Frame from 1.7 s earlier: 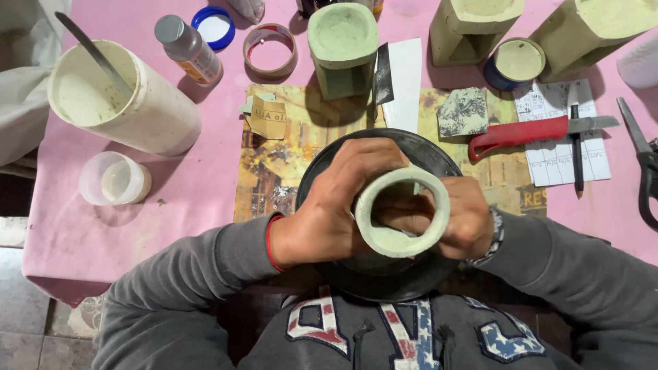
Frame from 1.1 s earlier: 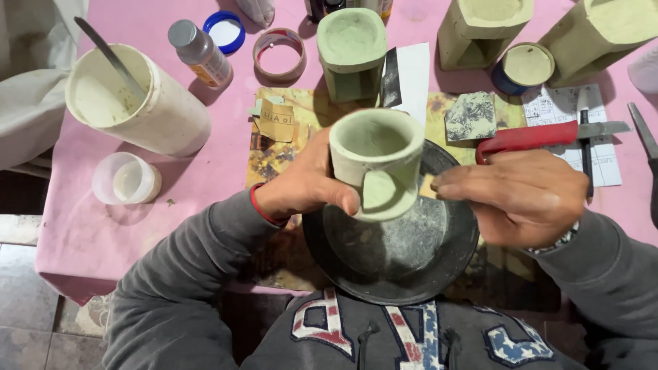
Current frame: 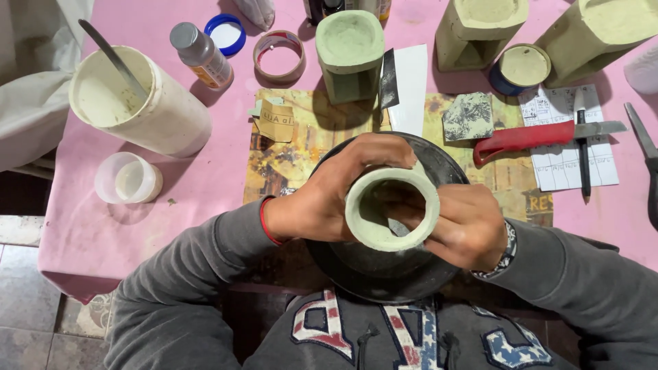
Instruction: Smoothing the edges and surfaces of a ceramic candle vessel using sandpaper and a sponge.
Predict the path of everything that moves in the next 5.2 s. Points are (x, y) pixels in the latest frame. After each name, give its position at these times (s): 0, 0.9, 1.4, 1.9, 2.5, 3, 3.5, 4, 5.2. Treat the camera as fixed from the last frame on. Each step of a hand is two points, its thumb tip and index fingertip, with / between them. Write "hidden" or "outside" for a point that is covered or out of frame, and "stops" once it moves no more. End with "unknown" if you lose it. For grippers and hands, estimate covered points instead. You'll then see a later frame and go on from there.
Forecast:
pale green ceramic candle vessel: (392, 207) (402, 204) (407, 208) (408, 213) (403, 219) (411, 213) (407, 213) (400, 214) (395, 193)
left hand: (396, 236)/(404, 163) (406, 215)/(400, 172) (415, 220)/(412, 172) (416, 222)/(411, 172) (411, 231)/(404, 177) (417, 235)/(415, 169) (412, 227)/(412, 171) (397, 223)/(403, 175) (385, 250)/(416, 156)
right hand: (418, 241)/(400, 211) (415, 221)/(408, 198) (423, 226)/(431, 220) (428, 227)/(415, 227) (422, 234)/(423, 243) (408, 227)/(391, 205) (409, 235)/(398, 210) (439, 226)/(410, 213) (458, 201)/(439, 187)

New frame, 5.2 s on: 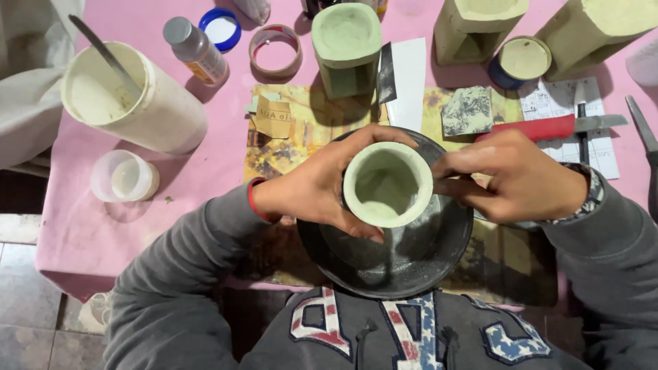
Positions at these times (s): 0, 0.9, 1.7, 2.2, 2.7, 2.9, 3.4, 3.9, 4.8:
pale green ceramic candle vessel: (388, 185) (379, 180) (392, 170) (389, 176) (387, 183) (393, 185) (391, 190) (393, 192) (375, 182)
small folded piece of sandpaper: hidden (424, 190) (384, 183) hidden hidden hidden hidden hidden hidden
left hand: (379, 242)/(408, 147) (346, 184)/(405, 144) (369, 154)/(388, 138) (369, 169)/(371, 149) (362, 169)/(367, 159) (373, 175)/(378, 159) (374, 184)/(375, 162) (375, 178)/(375, 167) (358, 191)/(352, 131)
right hand: (452, 193)/(433, 179) (486, 215)/(460, 180) (442, 197)/(403, 185) (423, 203)/(378, 188) (426, 218)/(384, 200) (408, 202)/(392, 183) (410, 210)/(394, 195) (392, 219)/(374, 199) (453, 184)/(433, 164)

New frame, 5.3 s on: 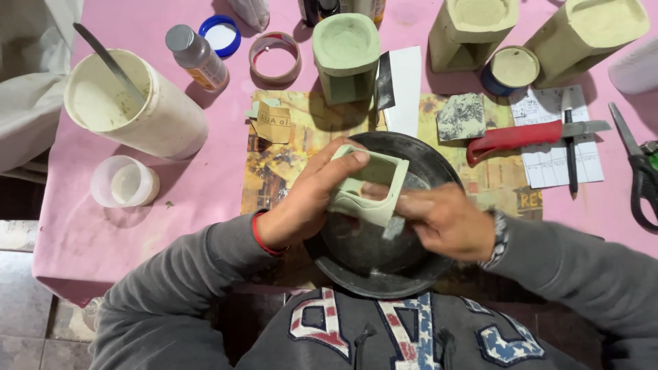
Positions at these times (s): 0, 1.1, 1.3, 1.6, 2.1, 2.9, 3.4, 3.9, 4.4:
pale green ceramic candle vessel: (368, 185) (365, 178) (366, 177) (363, 188) (364, 193) (363, 196) (367, 199) (367, 189) (373, 188)
left hand: (358, 156)/(369, 156) (350, 144)/(365, 146) (353, 167)/(354, 134) (351, 153)/(376, 175) (351, 161)/(365, 164) (346, 162)/(374, 166) (359, 170)/(370, 170) (364, 175)/(362, 157) (376, 200)/(361, 149)
right hand: (411, 222)/(367, 190) (422, 205)/(383, 196) (412, 227)/(365, 205) (429, 200)/(384, 188) (421, 208)/(378, 199) (427, 214)/(391, 196) (413, 221)/(366, 207) (422, 231)/(370, 206) (434, 227)/(407, 211)

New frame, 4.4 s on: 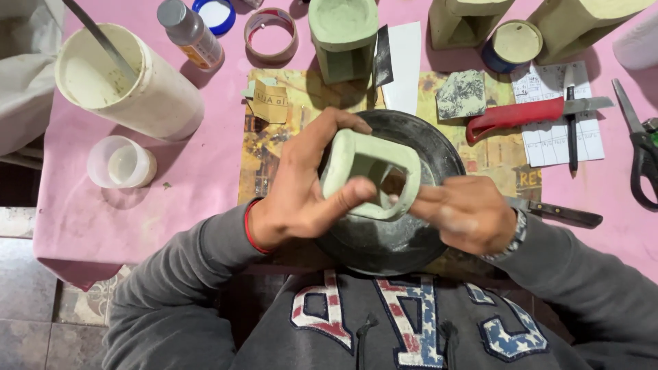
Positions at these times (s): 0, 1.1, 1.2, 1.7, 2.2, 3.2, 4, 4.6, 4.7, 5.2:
pale green ceramic candle vessel: (371, 175) (358, 169) (369, 173) (371, 183) (379, 191) (383, 175) (372, 182) (365, 175) (363, 182) (359, 173)
small folded piece of sandpaper: hidden (439, 178) hidden hidden hidden hidden (359, 179) hidden hidden hidden
left hand: (374, 187)/(358, 135) (333, 177)/(351, 121) (344, 176)/(361, 134) (357, 183)/(369, 140) (362, 202)/(373, 150) (368, 128)/(378, 148) (358, 123)/(387, 162) (342, 115)/(371, 143) (345, 123)/(370, 149) (336, 111)/(369, 147)
right hand: (436, 215)/(407, 199) (490, 206)/(464, 182) (455, 200)/(418, 190) (418, 218)/(368, 202) (408, 227)/(379, 213) (402, 189)/(365, 171) (397, 216)/(366, 188) (413, 203)/(372, 178) (415, 220)/(374, 206) (420, 209)/(389, 204)

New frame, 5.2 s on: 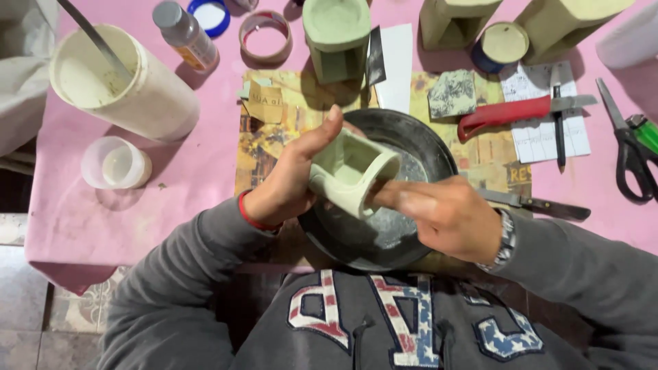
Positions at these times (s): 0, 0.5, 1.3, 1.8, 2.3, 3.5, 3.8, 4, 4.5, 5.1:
pale green ceramic candle vessel: (354, 172) (350, 170) (337, 164) (355, 177) (368, 177) (376, 195) (379, 197) (379, 204) (387, 199) (389, 199)
small folded piece of sandpaper: hidden hidden (415, 167) (450, 155) (383, 128) (466, 157) hidden hidden hidden hidden
left hand: (330, 109)/(364, 146) (326, 107)/(361, 147) (303, 105)/(342, 127) (333, 112)/(394, 148) (352, 115)/(383, 139) (372, 226)/(386, 155) (374, 225)/(395, 156) (364, 231)/(398, 164) (366, 229)/(409, 156) (367, 229)/(411, 161)
right hand: (415, 207)/(384, 203) (421, 216)/(379, 201) (447, 170)/(437, 163) (475, 149)/(468, 135) (381, 231)/(394, 131) (484, 163)/(497, 144) (430, 222)/(399, 199) (432, 229)/(394, 204) (433, 232)/(412, 208) (420, 225)/(421, 216)

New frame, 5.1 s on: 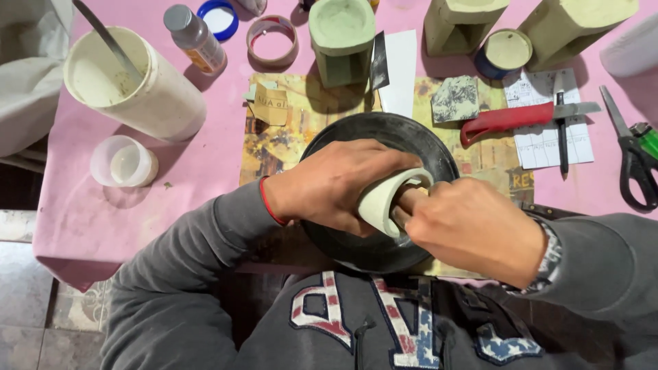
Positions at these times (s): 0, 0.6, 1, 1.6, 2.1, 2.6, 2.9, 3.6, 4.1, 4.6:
pale green ceramic candle vessel: (395, 201) (365, 189) (375, 177) (378, 181) (375, 186) (368, 194) (362, 191) (370, 179) (376, 173) (370, 176)
small folded piece of sandpaper: hidden hidden (444, 136) (382, 183) (382, 187) (381, 191) (360, 198) (438, 128) (391, 126) (400, 125)
left hand: (373, 231)/(417, 164) (348, 225)/(375, 150) (369, 212)/(395, 139) (357, 135)/(399, 155) (354, 138)/(392, 158) (347, 146)/(390, 169) (335, 145)/(381, 163) (357, 156)/(392, 159) (358, 139)/(400, 153) (351, 137)/(397, 153)
right hand: (425, 228)/(426, 220) (495, 175)/(434, 158) (459, 148)/(449, 118) (440, 194)/(383, 164) (414, 205)/(373, 192) (438, 193)/(392, 168) (401, 195)/(364, 178) (457, 153)/(438, 116) (433, 169)/(395, 132) (396, 199)/(374, 185)

